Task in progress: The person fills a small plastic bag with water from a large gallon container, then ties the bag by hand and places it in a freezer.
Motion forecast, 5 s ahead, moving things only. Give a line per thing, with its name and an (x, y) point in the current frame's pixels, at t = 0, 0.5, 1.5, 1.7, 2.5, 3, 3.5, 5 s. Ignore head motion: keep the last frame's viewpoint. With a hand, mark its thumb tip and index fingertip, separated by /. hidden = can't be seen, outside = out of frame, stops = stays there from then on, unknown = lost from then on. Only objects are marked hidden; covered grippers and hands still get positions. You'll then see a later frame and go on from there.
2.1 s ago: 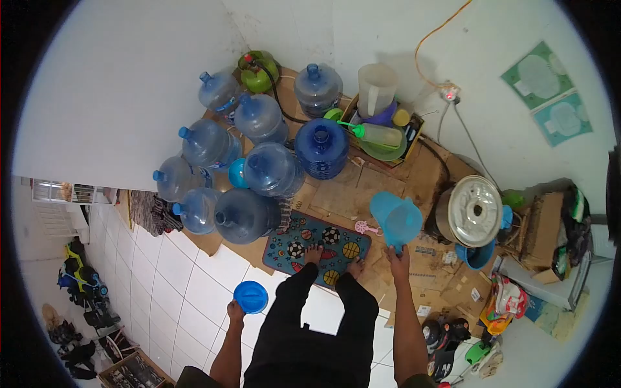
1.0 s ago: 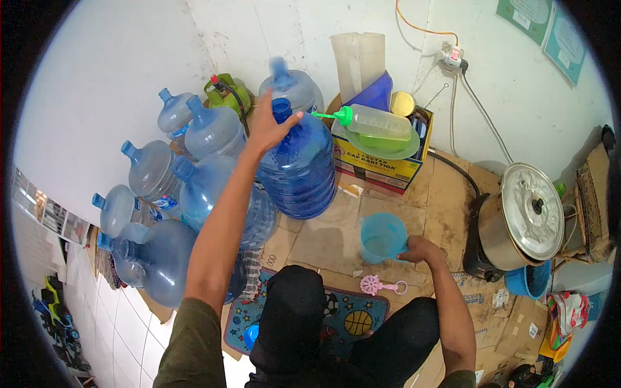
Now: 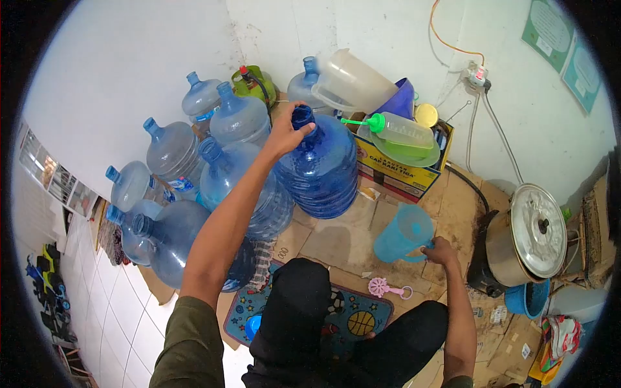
translucent blue plastic pitcher: (405, 235) (404, 242) (398, 246) (396, 244) (403, 251) stops
dark blue gallon jug with white label: (318, 167) (327, 162) (324, 162) (324, 162) (324, 162) (324, 162) (322, 175) (527, 281)
clear whitish plastic pitcher: (353, 82) (353, 82) (324, 77) (329, 23) (479, 209) (448, 219) stops
left hand: (313, 126)/(305, 105) (321, 113)/(309, 98) (292, 78)/(292, 75) (290, 27)/(291, 27) (461, 226)/(472, 223) (449, 166)/(450, 136) (328, 138)/(310, 125) (554, 203)/(509, 149)
right hand: (422, 251)/(429, 251) (424, 261)/(432, 245) (406, 241)/(417, 217) (413, 233)/(425, 213) (452, 335)/(462, 331) (452, 326)/(459, 319) (456, 269)/(473, 254) (543, 336)/(548, 312)

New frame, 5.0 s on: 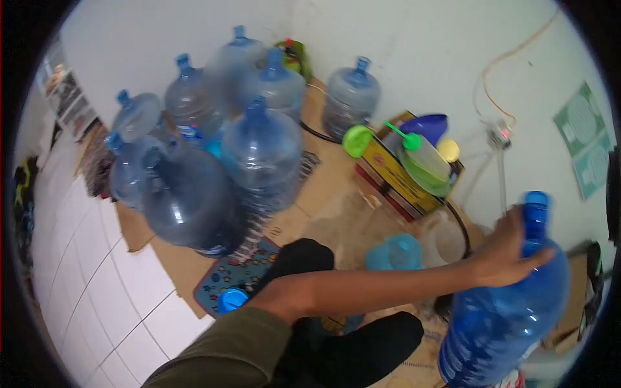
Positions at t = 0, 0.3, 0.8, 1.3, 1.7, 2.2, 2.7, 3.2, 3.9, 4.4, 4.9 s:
dark blue gallon jug with white label: (505, 306) (466, 333) (450, 338) (464, 332) (473, 329) (487, 309) (496, 282) (490, 234) (493, 280) (454, 323) (404, 243)
left hand: (545, 247)/(523, 201) (461, 295)/(456, 266) (427, 292)/(423, 281) (424, 287)/(413, 277) (422, 283)/(423, 279) (418, 270)/(432, 272) (413, 255)/(434, 253) (413, 242)/(432, 234) (426, 253)/(440, 251) (480, 263)/(468, 257) unknown
right hand: (503, 360)/(508, 342) outside/(490, 386) (476, 384)/(482, 385) (497, 373)/(510, 378) (507, 365)/(525, 368) (524, 337)/(555, 334) (530, 303)/(576, 282) (514, 242)/(561, 191) (536, 304)/(573, 288) (488, 332)/(494, 332) unknown

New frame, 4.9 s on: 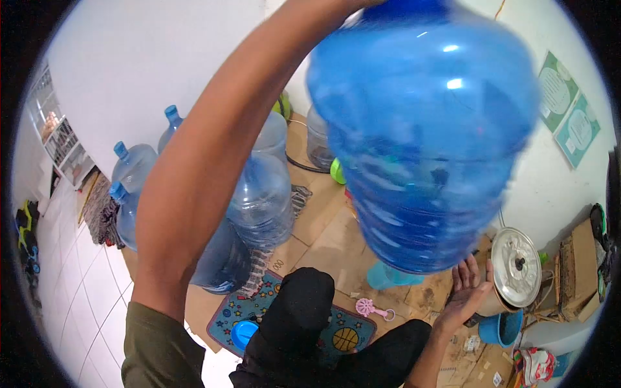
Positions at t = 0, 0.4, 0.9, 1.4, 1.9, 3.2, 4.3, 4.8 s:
dark blue gallon jug with white label: (394, 254) (334, 196) (335, 182) (330, 177) stops
light blue gallon water jug: (129, 219) (129, 219) (129, 219) (129, 219) (129, 219) (139, 215) (148, 338) outside
small blue gallon cap: (117, 191) (117, 191) (117, 191) (117, 191) (117, 191) (126, 202) (116, 349) outside

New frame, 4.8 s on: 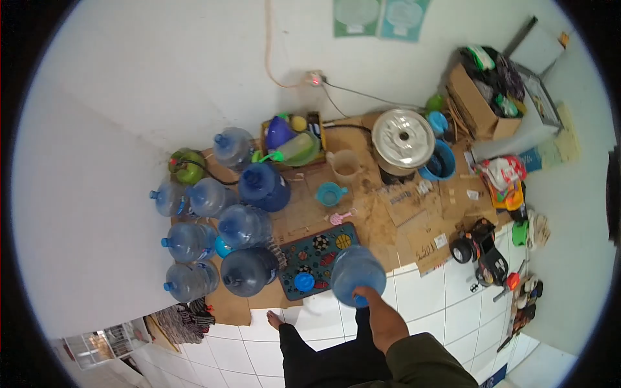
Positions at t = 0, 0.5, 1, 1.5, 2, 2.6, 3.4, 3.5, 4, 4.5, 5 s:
light blue gallon water jug: (358, 275) (415, 252) (419, 247) (419, 240) (422, 239) (422, 239) (422, 239) (422, 239) (425, 241) (428, 244) (433, 245)
small blue gallon cap: (360, 301) (421, 270) (428, 259) (435, 246) (440, 242) (440, 242) (440, 242) (440, 242) (442, 243) (435, 242) (435, 237)
pink plastic toy wand: (340, 218) (340, 218) (340, 218) (340, 218) (340, 218) (339, 222) (412, 207) (423, 203) stops
right hand: (353, 294)/(356, 292) (414, 270)/(415, 270) (423, 258)/(430, 257) (423, 258)/(432, 251) (383, 269)/(386, 268) (346, 221)/(344, 217) (409, 208)/(408, 205) (409, 208)/(409, 205) (443, 240)/(447, 242) (434, 242)/(443, 239) (431, 245)/(434, 238)

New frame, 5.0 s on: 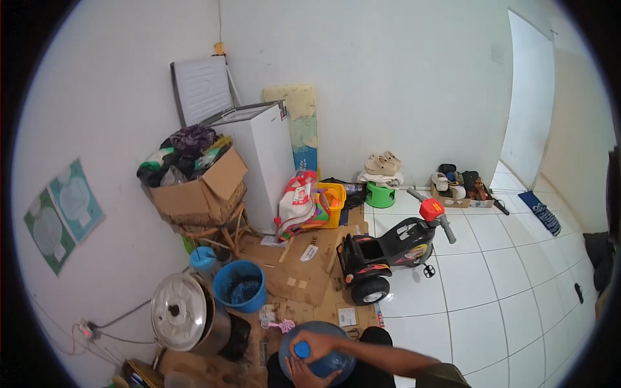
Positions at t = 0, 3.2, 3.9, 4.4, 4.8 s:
light blue gallon water jug: (316, 355) (301, 335) (304, 329) (305, 324) (308, 330)
small blue gallon cap: (302, 349) hidden hidden hidden (322, 378)
left hand: (324, 360)/(305, 351) (295, 345)/(293, 349) unknown
right hand: (304, 365)/(296, 356) (308, 344)/(300, 340) unknown

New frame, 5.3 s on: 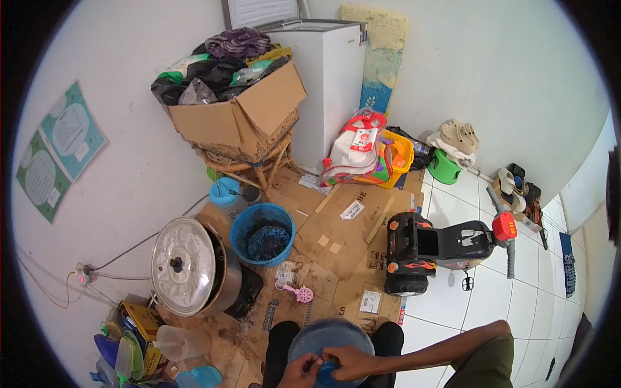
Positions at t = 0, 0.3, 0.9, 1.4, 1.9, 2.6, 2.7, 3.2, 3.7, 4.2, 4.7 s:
translucent blue plastic pitcher: (199, 378) (199, 378) (199, 378) (199, 378) (200, 375) (215, 378) (217, 379) (215, 375) (207, 383) stops
light blue gallon water jug: (331, 351) (330, 355) (318, 380) (303, 377) (300, 378) outside outside (250, 385) (252, 381) stops
small blue gallon cap: (327, 372) (328, 368) outside outside stops
left hand: (315, 359)/(314, 361) (318, 359)/(316, 361) outside outside outside/(195, 385) (200, 386)/(199, 383) (201, 384)/(201, 381) (200, 375)/(202, 375) outside/(206, 385) outside/(211, 386) outside
right hand: (333, 375)/(328, 363) (333, 377)/(328, 362) (333, 380)/(335, 356) (318, 381)/(322, 363) (318, 377)/(316, 367) outside/(218, 377) stops

